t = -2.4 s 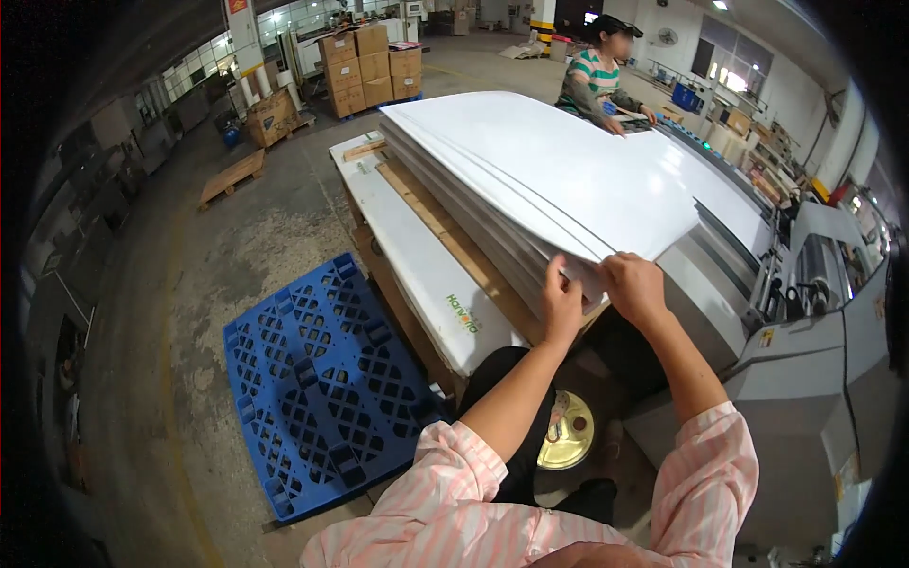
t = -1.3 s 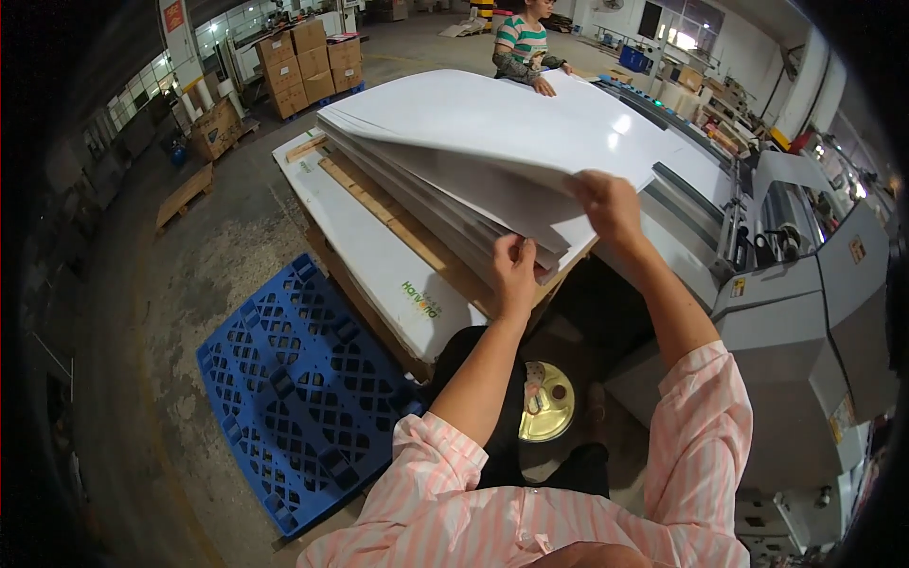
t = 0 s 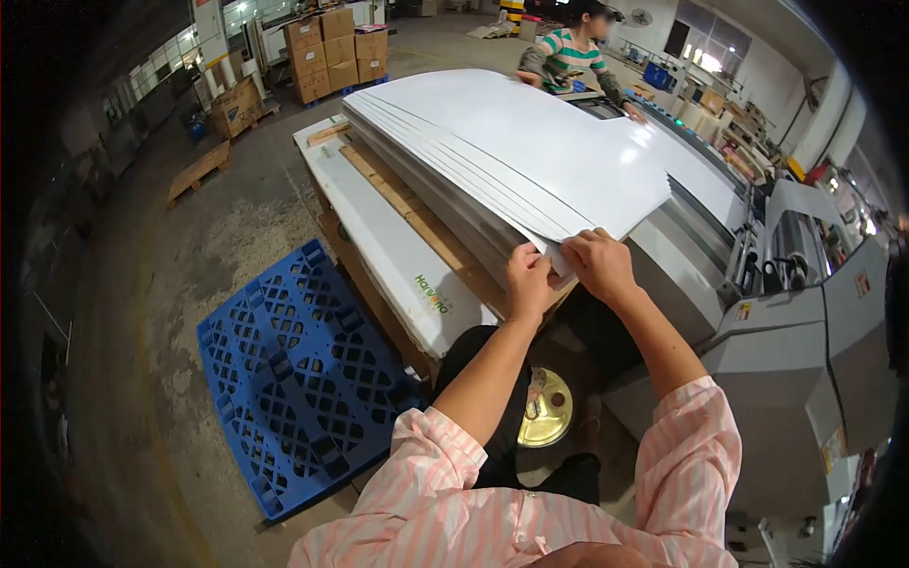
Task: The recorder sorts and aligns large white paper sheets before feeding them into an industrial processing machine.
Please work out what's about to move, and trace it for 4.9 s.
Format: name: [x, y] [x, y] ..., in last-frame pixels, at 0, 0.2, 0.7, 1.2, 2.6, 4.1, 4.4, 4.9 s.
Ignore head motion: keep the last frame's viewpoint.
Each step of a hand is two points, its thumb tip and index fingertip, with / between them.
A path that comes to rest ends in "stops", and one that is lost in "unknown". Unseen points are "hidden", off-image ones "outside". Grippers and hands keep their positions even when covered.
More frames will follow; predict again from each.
bunch of large white paper sheets: [514, 153] [517, 154] [534, 143] [524, 151] [514, 154] [513, 130] [509, 153] [516, 156]
left hand: [547, 256]/[539, 244] [542, 253]/[539, 243] [550, 291]/[548, 265] [549, 291]/[548, 272] [548, 253]/[536, 239] [554, 261]/[558, 253] [539, 250]/[504, 232] [542, 253]/[526, 242]
right hand: [571, 253]/[572, 251] [564, 266]/[560, 256] [585, 221]/[586, 218] [577, 247]/[579, 245] [567, 243]/[571, 242] [592, 199]/[596, 205] [573, 246]/[581, 249] [567, 260]/[575, 257]

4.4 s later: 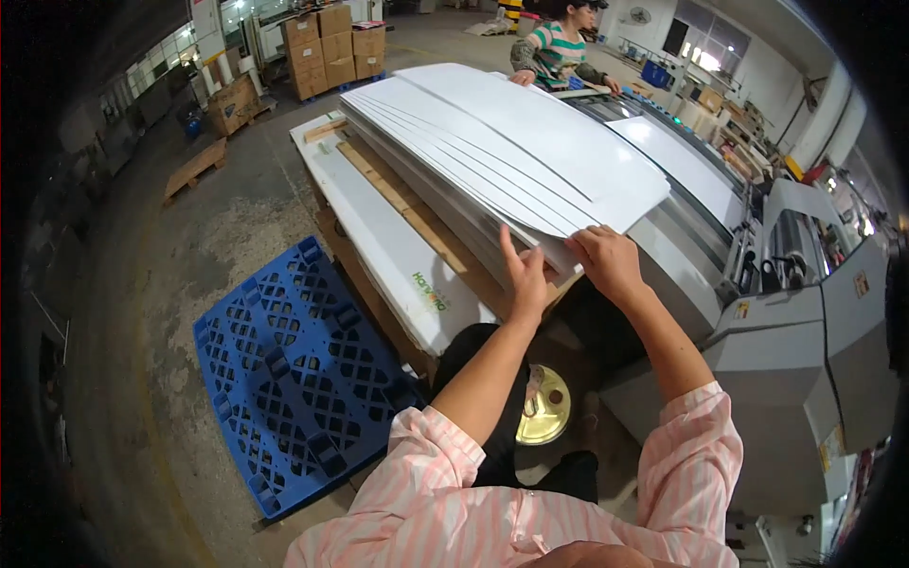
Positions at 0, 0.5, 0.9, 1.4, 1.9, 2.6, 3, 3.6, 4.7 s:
bunch of large white paper sheets: [508, 149] [515, 153] [515, 150] [507, 142] [508, 144] [515, 134] [517, 150] [503, 144] [473, 142]
left hand: [539, 248]/[503, 229] [541, 251]/[525, 240] [545, 246]/[534, 238] [553, 249]/[554, 266] [554, 254]/[552, 266] [542, 248]/[556, 255] [550, 251]/[554, 266] [560, 251]/[557, 263] [579, 238]/[579, 250]
right hand: [573, 244]/[580, 246] [567, 258]/[575, 255] [572, 244]/[583, 248] [584, 215]/[587, 213] [577, 246]/[579, 244] [583, 232]/[581, 227] [579, 246]/[576, 245] [575, 247]/[575, 237] [585, 411]/[586, 400]

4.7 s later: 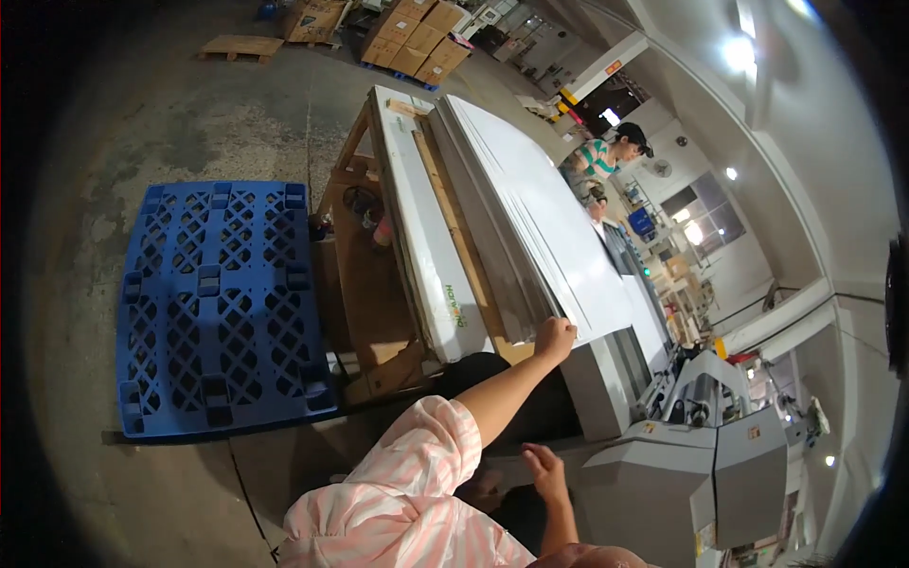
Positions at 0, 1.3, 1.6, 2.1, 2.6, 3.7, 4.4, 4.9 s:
bunch of large white paper sheets: [540, 216] [585, 256] [587, 261] [594, 265] [586, 258] stops
left hand: [573, 326]/[566, 334] [546, 324]/[539, 333] [540, 319]/[538, 325] [558, 323]/[553, 333] [551, 327]/[550, 330] [559, 322]/[560, 330] [545, 308]/[524, 295] [552, 326]/[546, 309]
right hand: [527, 454]/[526, 447] [560, 367]/[560, 367] [551, 349]/[553, 351] [604, 384]/[601, 383] [587, 325]/[588, 320] [575, 339]/[579, 324] [568, 334]/[567, 330] [570, 327]/[572, 329]

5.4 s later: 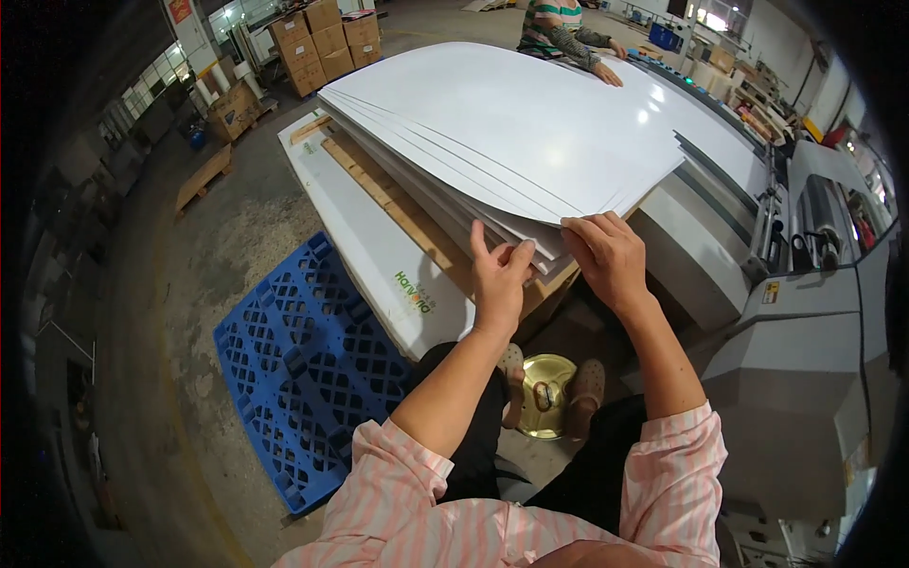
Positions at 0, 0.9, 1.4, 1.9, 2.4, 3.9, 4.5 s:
bunch of large white paper sheets: [508, 128] [492, 115] [494, 121] [516, 131] [512, 127] [510, 123] [531, 106]
left hand: [529, 242]/[489, 226] [527, 240]/[538, 249] [507, 241]/[523, 242] [520, 241]/[533, 244] [525, 241]/[535, 246] [522, 241]/[532, 257] [533, 248]/[537, 266]
right hand: [572, 235]/[572, 226] [577, 208]/[574, 196] [559, 229]/[558, 223] [545, 246]/[558, 236] [556, 232]/[569, 233] [554, 220]/[564, 218] [600, 194]/[602, 191]

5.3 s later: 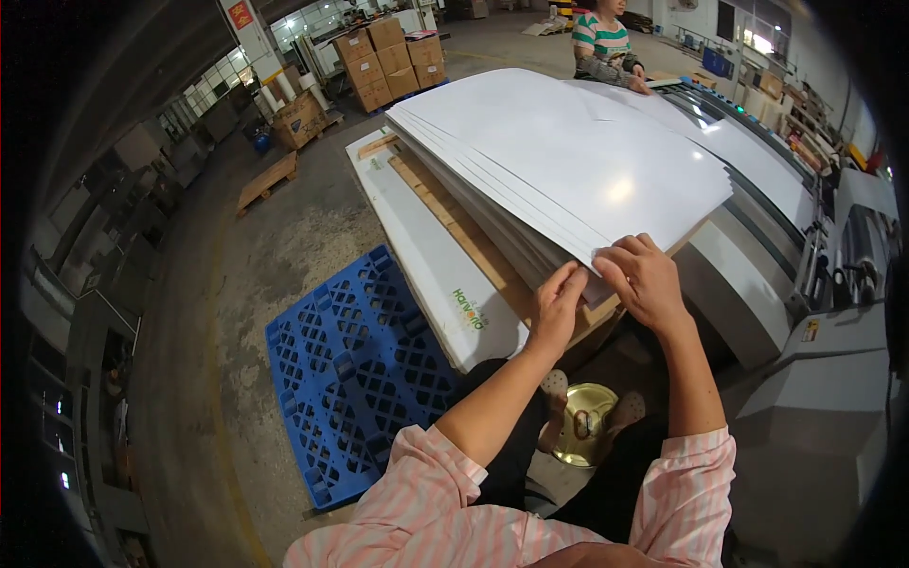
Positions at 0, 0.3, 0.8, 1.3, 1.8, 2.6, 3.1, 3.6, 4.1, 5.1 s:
left hand: [579, 270]/[588, 269] [587, 280]/[586, 263] [560, 266]/[538, 248] [559, 266]/[551, 249] [573, 276]/[547, 253] [580, 273]/[586, 280] [582, 271]/[583, 260] [582, 280]/[586, 271] [566, 262]/[557, 249] [569, 260]/[562, 253]
right hand: [607, 266]/[608, 260] [621, 231]/[621, 226] [608, 262]/[614, 262] [596, 275]/[604, 269] [614, 268]/[610, 253] [611, 259]/[611, 254] [610, 257]/[607, 246] [608, 268]/[610, 265] [600, 266]/[607, 262] [604, 257]/[607, 249]

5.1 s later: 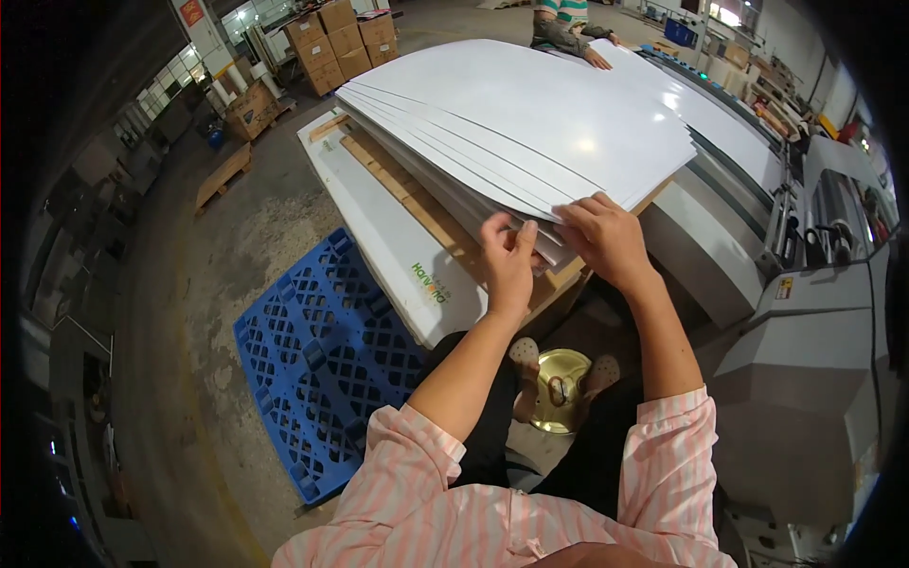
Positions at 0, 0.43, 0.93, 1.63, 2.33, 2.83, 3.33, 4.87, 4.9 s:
left hand: [530, 227]/[524, 220] [544, 238]/[547, 247] [530, 227]/[540, 224] [555, 242]/[549, 228] [530, 228]/[513, 215] [530, 229]/[514, 216] [545, 236]/[549, 256] [540, 236]/[521, 216] [534, 232]/[510, 215]
right hand: [567, 221]/[569, 213] [580, 194]/[584, 192] [560, 234]/[558, 219] [577, 235]/[578, 229] [559, 240]/[571, 225] [569, 219]/[583, 227] [576, 197]/[570, 206] [565, 234]/[555, 210] [564, 235]/[552, 209]

